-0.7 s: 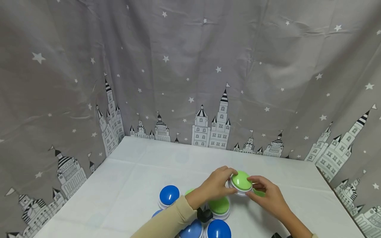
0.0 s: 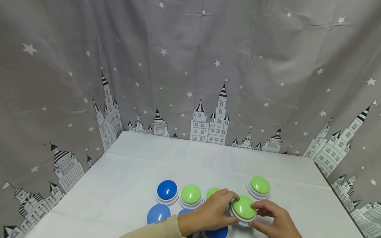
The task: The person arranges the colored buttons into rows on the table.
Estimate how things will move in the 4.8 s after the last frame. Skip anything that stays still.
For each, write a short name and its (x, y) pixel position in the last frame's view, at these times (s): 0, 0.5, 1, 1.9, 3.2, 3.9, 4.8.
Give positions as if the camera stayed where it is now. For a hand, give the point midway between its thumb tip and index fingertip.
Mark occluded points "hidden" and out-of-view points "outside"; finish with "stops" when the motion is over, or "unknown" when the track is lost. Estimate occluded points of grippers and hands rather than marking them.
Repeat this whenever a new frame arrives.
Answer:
green push button: (243, 210) (244, 224) (245, 226) (246, 235) stops
green push button: (260, 187) (260, 187) (260, 187) (260, 187) (260, 185) (260, 185) (247, 192)
left hand: (232, 209) (232, 223) (232, 224) (232, 230) (246, 178) (248, 182) (237, 191)
right hand: (242, 213) (241, 223) (244, 224) (250, 228) (261, 189) (260, 188) (248, 195)

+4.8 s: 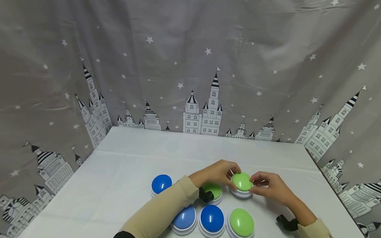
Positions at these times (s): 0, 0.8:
green push button: (242, 184) (236, 195)
left hand: (231, 182) (226, 192)
right hand: (242, 185) (237, 196)

